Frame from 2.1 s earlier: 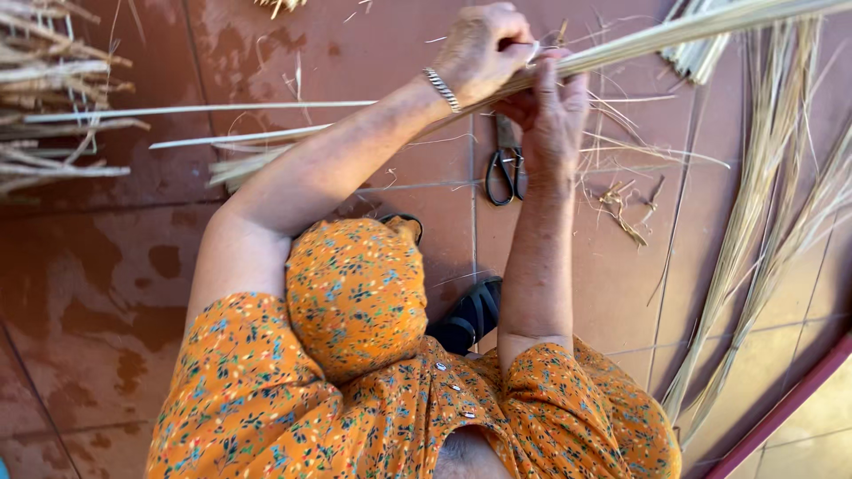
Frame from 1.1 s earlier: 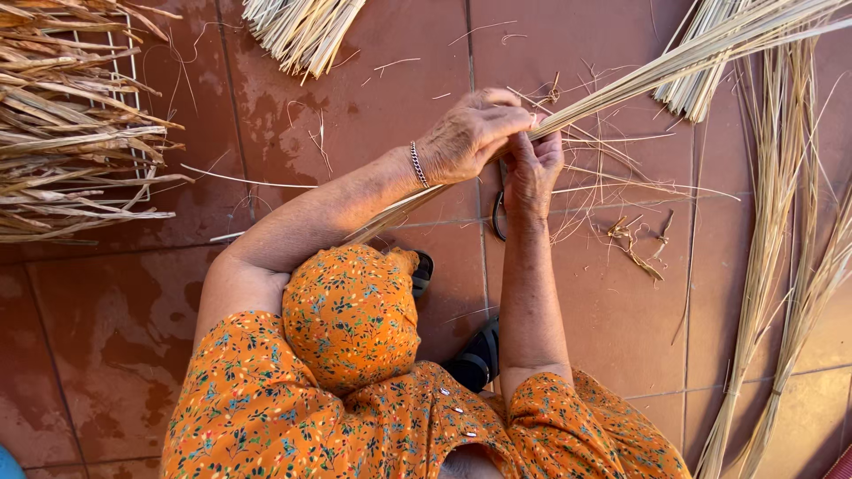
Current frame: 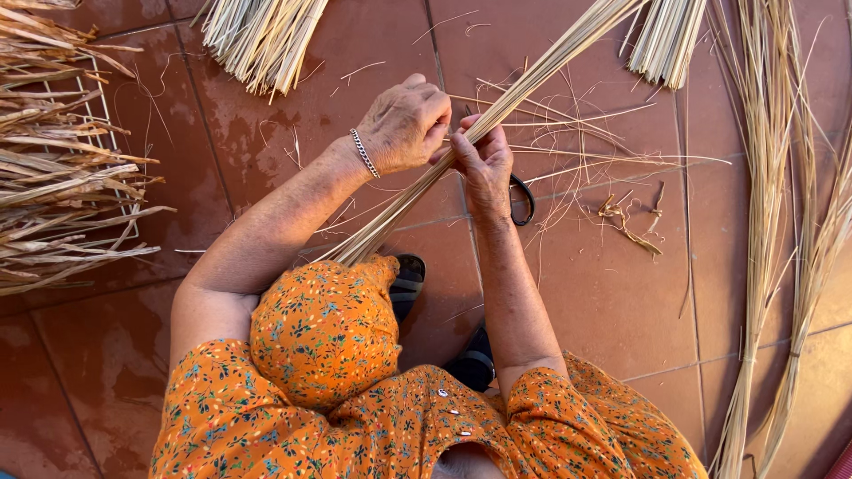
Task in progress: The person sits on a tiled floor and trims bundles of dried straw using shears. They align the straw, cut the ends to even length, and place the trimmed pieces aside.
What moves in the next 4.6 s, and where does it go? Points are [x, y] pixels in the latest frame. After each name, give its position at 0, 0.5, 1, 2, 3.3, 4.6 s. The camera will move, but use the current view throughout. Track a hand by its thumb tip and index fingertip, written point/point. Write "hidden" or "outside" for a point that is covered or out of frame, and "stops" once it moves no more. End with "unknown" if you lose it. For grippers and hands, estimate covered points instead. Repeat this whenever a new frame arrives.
trimmed pale straw bundle: [466, 137] [482, 136] [521, 125] [492, 146] [497, 126] [511, 114]
left hand: [443, 122]/[436, 121] [461, 150]/[454, 147] [490, 137]/[486, 130] [477, 127]/[471, 127] [469, 145]/[469, 138] [487, 138]/[491, 152]
right hand: [457, 136]/[465, 122] [473, 129]/[481, 116] [503, 126]/[512, 112] [501, 126]/[505, 115] [503, 113]/[494, 109] [534, 96]/[524, 85]

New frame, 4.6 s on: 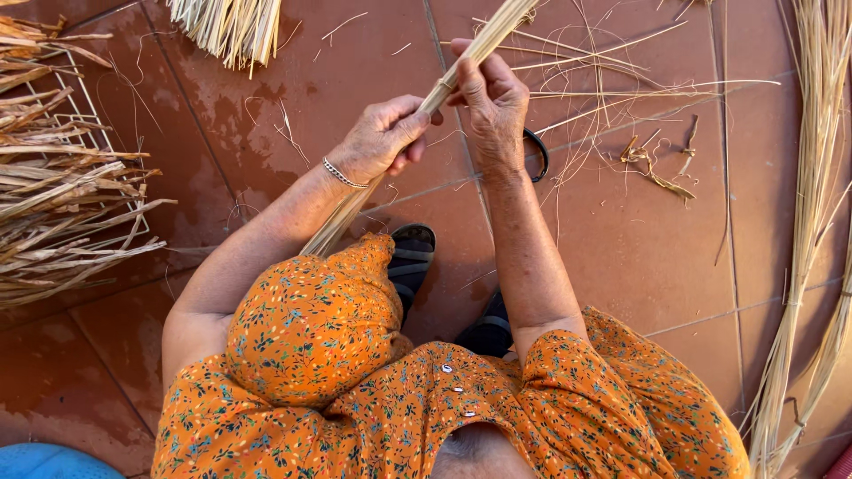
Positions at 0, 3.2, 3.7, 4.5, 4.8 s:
trimmed pale straw bundle: [446, 84] outside [480, 26] [491, 27] [497, 39]
left hand: [423, 116]/[433, 128] [437, 76]/[433, 70] [322, 87]/[310, 86] [283, 120]/[283, 114] [308, 132]/[311, 129]

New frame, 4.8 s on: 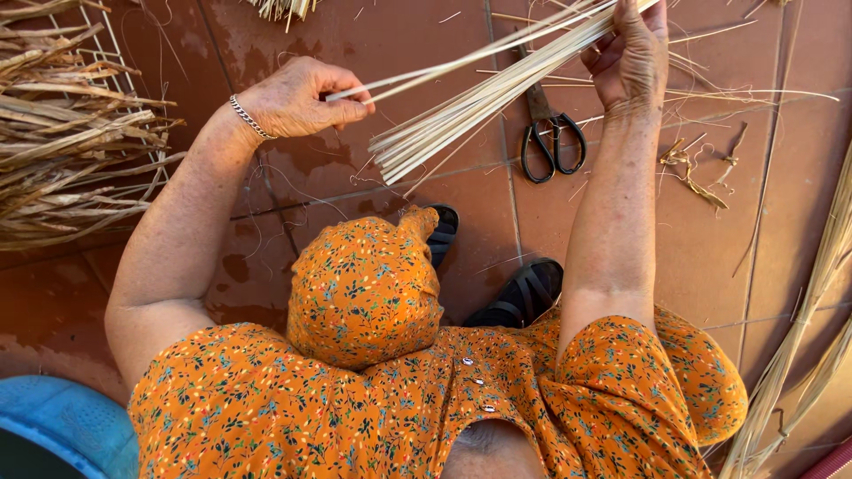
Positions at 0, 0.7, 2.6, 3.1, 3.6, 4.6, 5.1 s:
trimmed pale straw bundle: [579, 37] [613, 45] hidden [554, 17] outside outside outside
left hand: [363, 115]/[365, 111] [446, 83]/[445, 86] unknown
right hand: outside [582, 19]/[603, 2] unknown

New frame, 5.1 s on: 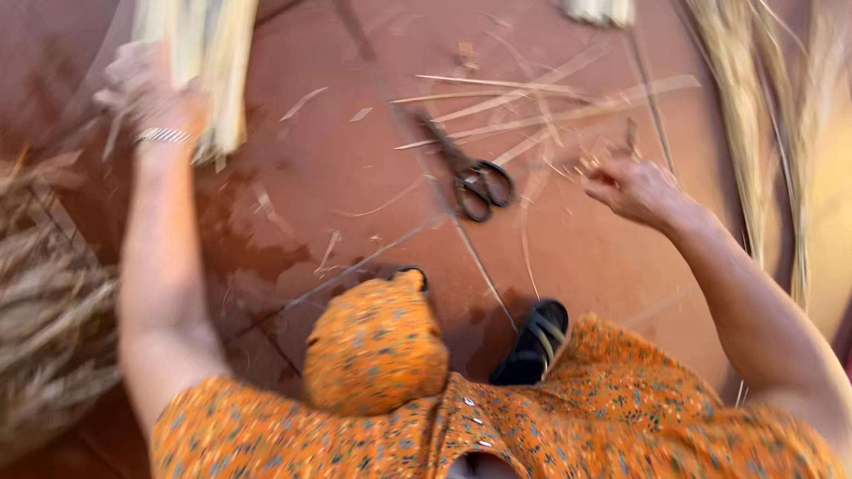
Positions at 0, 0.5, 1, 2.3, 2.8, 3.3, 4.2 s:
trimmed pale straw bundle: [166, 47] [230, 104] [330, 196] stops
long tied straw bundle: [743, 126] [777, 273] [791, 318] hidden [668, 104] [494, 140] [460, 130]
left hand: [198, 88]/[168, 54] [401, 133]/[398, 111] [514, 201]/[513, 183] [642, 218]/[645, 140] [500, 178]/[487, 158] [433, 167]/[425, 174] [424, 144]/[417, 145]
right hand: [590, 188]/[595, 178] [761, 279]/[767, 274] [778, 293]/[791, 294] unknown

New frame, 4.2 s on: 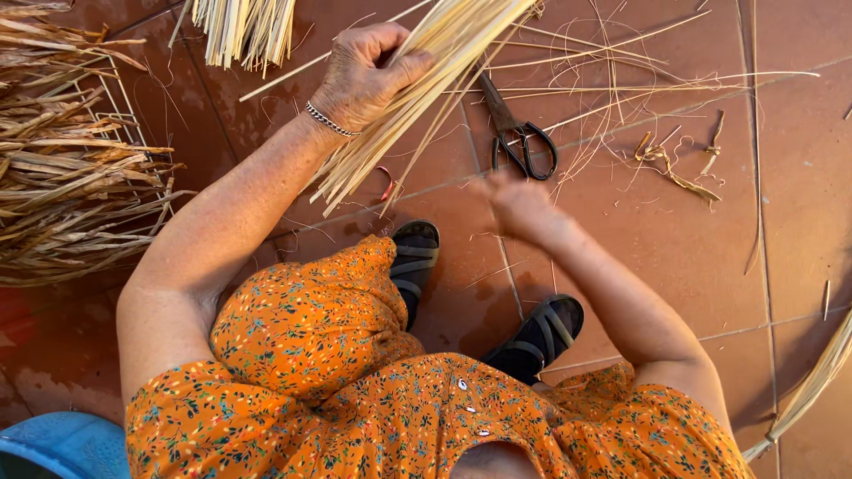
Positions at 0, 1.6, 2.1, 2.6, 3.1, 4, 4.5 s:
long tied straw bundle: [459, 29] [482, 42] [613, 64] [600, 64] [602, 68] [572, 67] [559, 113]
left hand: [430, 58]/[425, 61] [412, 85]/[402, 89] [395, 180]/[374, 124] [465, 151]/[454, 144] [456, 118]/[451, 134] [462, 204]/[480, 173] [423, 163]/[423, 139]
right hand: [475, 212]/[471, 190] [553, 81]/[531, 94] [608, 62]/[617, 17] [582, 81]/[587, 26] [572, 96]/[583, 54] [535, 109]/[543, 84] [728, 41]/[702, 32]

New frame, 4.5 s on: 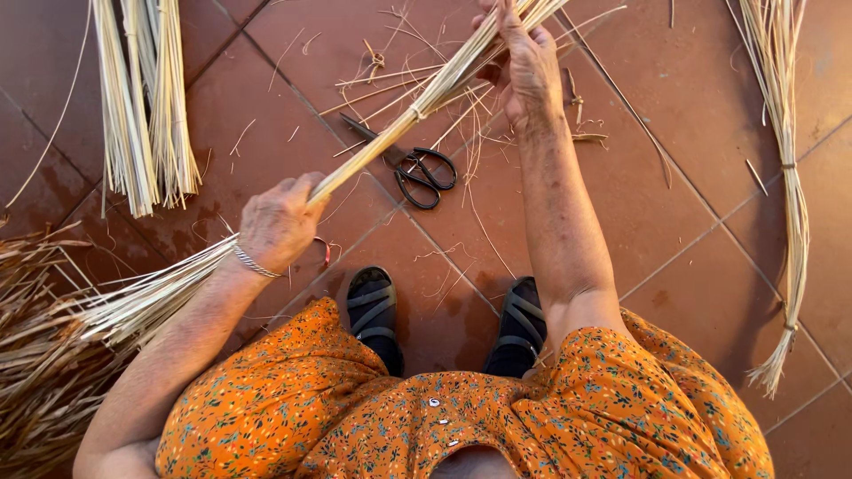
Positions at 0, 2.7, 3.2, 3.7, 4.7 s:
long tied straw bundle: [417, 112] [267, 131] [222, 153] [373, 72] [351, 163]
left hand: [331, 201]/[323, 181] [300, 125]/[290, 101] [265, 138]/[249, 83] [306, 217]/[300, 201] [311, 196]/[275, 147]

